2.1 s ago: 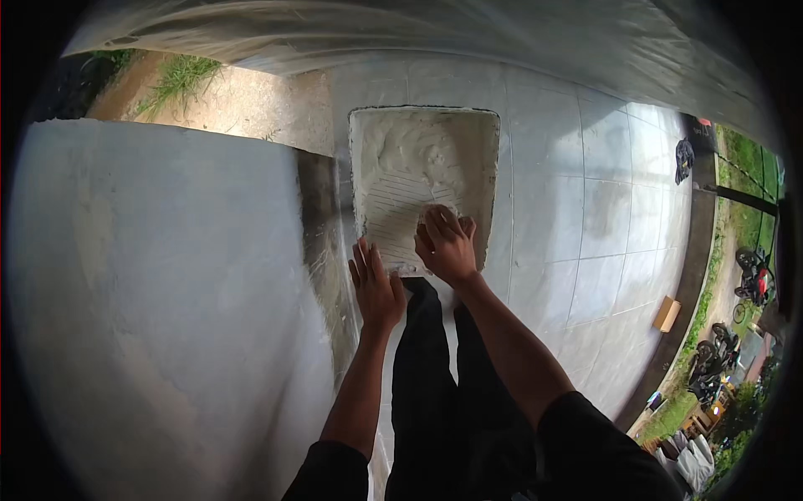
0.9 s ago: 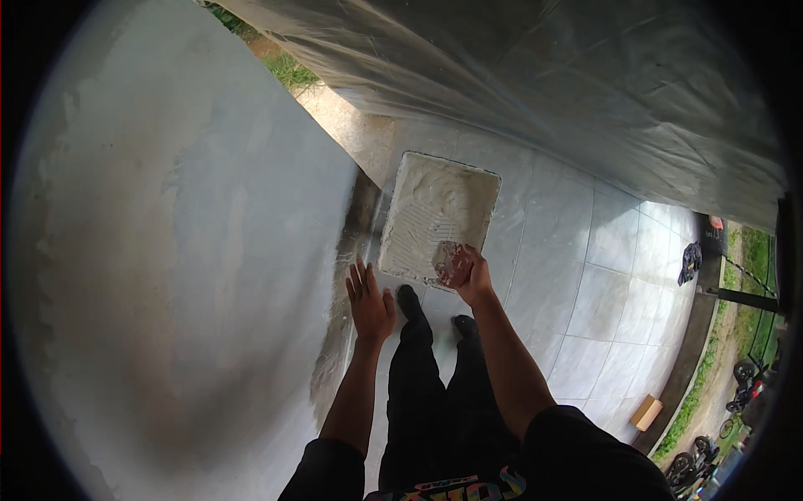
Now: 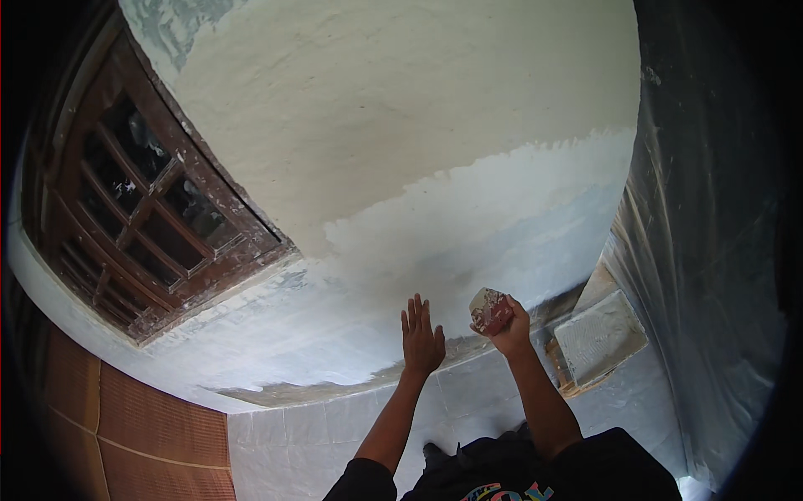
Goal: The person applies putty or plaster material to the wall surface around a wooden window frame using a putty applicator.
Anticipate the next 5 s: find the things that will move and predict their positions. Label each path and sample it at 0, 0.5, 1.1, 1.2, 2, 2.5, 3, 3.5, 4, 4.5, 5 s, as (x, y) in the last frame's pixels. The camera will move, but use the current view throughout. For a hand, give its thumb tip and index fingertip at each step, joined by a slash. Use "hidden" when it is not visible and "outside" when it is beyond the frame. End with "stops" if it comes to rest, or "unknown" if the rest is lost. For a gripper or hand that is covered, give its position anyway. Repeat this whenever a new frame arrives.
red putty applicator: (489, 311) (367, 269) (358, 250) (357, 265) (352, 272) (352, 270) (354, 257) (357, 251) (361, 236) (346, 234) (343, 237)
left hand: (440, 328)/(425, 302) (322, 284)/(304, 259) (315, 275)/(302, 250) stops
right hand: (509, 295)/(490, 292) (355, 276)/(364, 251) (342, 265)/(346, 243) (341, 279)/(345, 258) (333, 284)/(340, 263) (332, 287)/(338, 266) (334, 275)/(343, 253) (336, 264)/(346, 242) (340, 249)/(353, 226) (325, 251)/(333, 229) (324, 254)/(329, 231)

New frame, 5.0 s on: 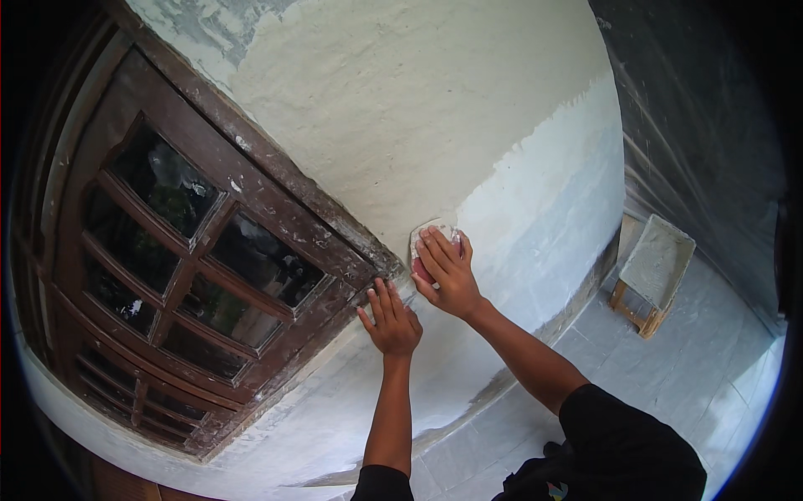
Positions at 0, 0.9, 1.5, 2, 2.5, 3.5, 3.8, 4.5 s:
red putty applicator: (434, 248) (444, 303) (456, 250) (541, 353) (651, 289) (655, 278) (652, 284) (633, 269)
left hand: (404, 306)/(386, 283) (398, 308)/(380, 284) (400, 308)/(383, 284) (461, 310)/(433, 287) (625, 294)/(619, 270) (635, 296)/(632, 277) (633, 302)/(629, 283) (608, 292)/(596, 272)
right hand: (416, 276)/(419, 246) (428, 328)/(433, 302) (437, 274)/(447, 242) (530, 359)/(533, 348) (645, 288)/(648, 288) (643, 277)/(651, 272) (640, 283)/(648, 279) (643, 257)/(630, 259)

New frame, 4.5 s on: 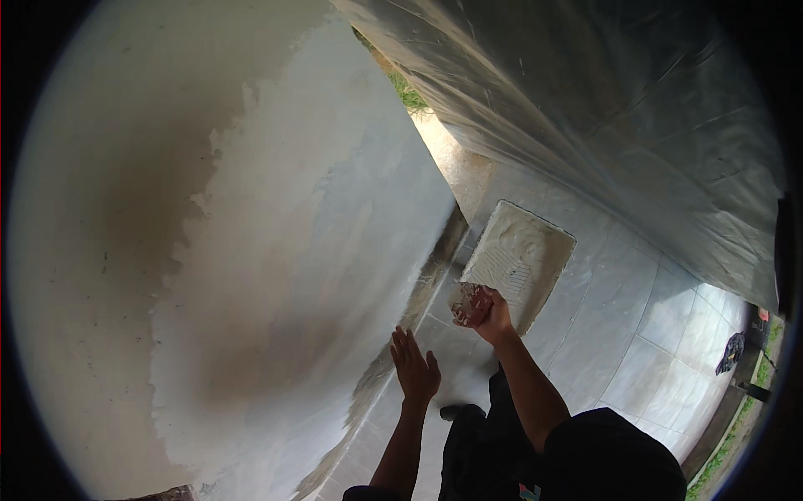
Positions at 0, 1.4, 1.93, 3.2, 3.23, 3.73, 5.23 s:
red putty applicator: (470, 304) (212, 463) (213, 439) (227, 456) (232, 460) (241, 452) (194, 452)
left hand: (429, 354)/(407, 331) (230, 462)/(205, 460) unknown
right hand: (485, 287)/(466, 284) (226, 472)/(203, 468) (222, 453)/(206, 449) (230, 467)/(215, 459) (232, 468)/(218, 460) (241, 460)/(227, 451) (200, 463)/(186, 456)

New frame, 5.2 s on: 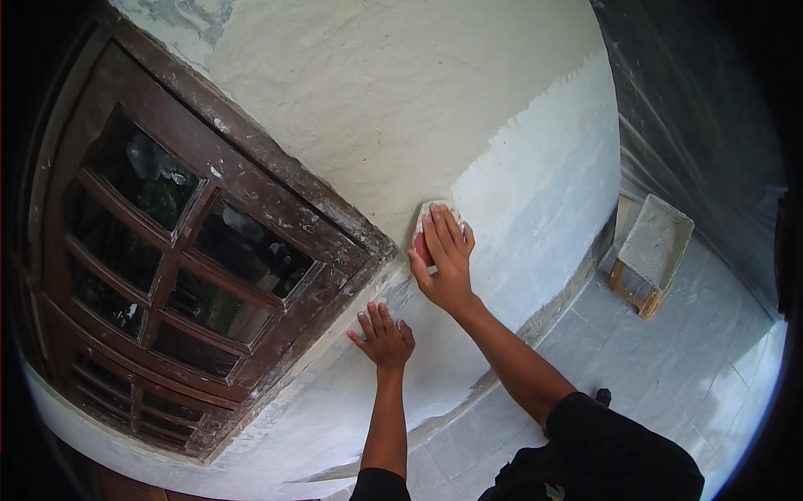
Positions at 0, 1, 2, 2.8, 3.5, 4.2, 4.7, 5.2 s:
red putty applicator: (435, 230) (443, 219) (589, 274) (659, 261) (643, 260) (655, 272) (637, 253) (588, 197)
left hand: (398, 321)/(377, 303) (399, 321)/(378, 303) (565, 294)/(550, 267) (636, 280)/(630, 260) (623, 282)/(616, 266) (626, 286)/(617, 269) (616, 275)/(603, 256) (581, 248)/(556, 231)
right hand: (410, 264)/(422, 230) (422, 248)/(436, 212) (580, 286)/(584, 264) (650, 259)/(653, 258) (634, 262)/(638, 257) (645, 268)/(650, 269) (645, 238)/(634, 245) (596, 175)/(577, 185)

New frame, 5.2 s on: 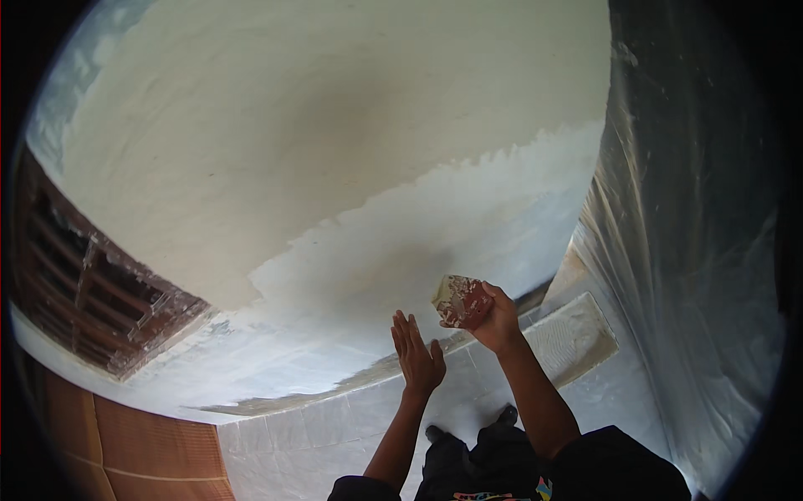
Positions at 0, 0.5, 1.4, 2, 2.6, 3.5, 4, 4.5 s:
red putty applicator: (460, 302) (269, 317) (243, 278) (256, 277) (260, 285) (260, 280) (275, 280) (268, 283)
left hand: (433, 342)/(407, 316) (269, 333)/(233, 328) (255, 298)/(227, 283) (253, 300)/(228, 285) unknown
right hand: (486, 282)/(458, 281) (268, 331)/(250, 310) (262, 307)/(245, 301) (272, 306)/(253, 296) (277, 314)/(261, 303) (275, 310)/(261, 300) (290, 315)/(278, 307) (279, 315)/(265, 306)

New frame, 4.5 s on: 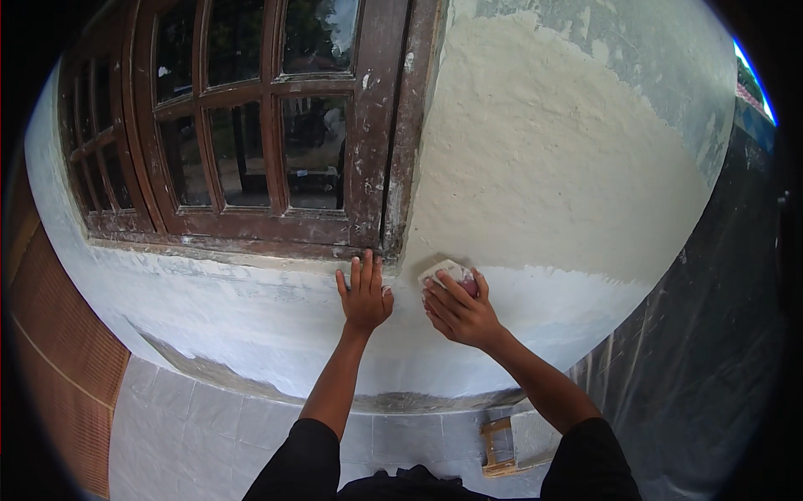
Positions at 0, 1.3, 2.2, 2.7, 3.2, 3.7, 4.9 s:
red putty applicator: (448, 279) (449, 322) (436, 260) (443, 263) (454, 268) (457, 386) (533, 472)
left hand: (384, 285)/(376, 258) (388, 289)/(375, 261) (383, 291)/(373, 263) (381, 290)/(371, 264) (377, 291)/(368, 265) (372, 297)/(360, 269) (510, 477)/(522, 454)
right hand: (434, 311)/(431, 297) (430, 337)/(428, 323) (407, 290)/(412, 269) (415, 292)/(421, 274) (425, 298)/(429, 282) (440, 400)/(444, 387) (519, 474)/(526, 468)

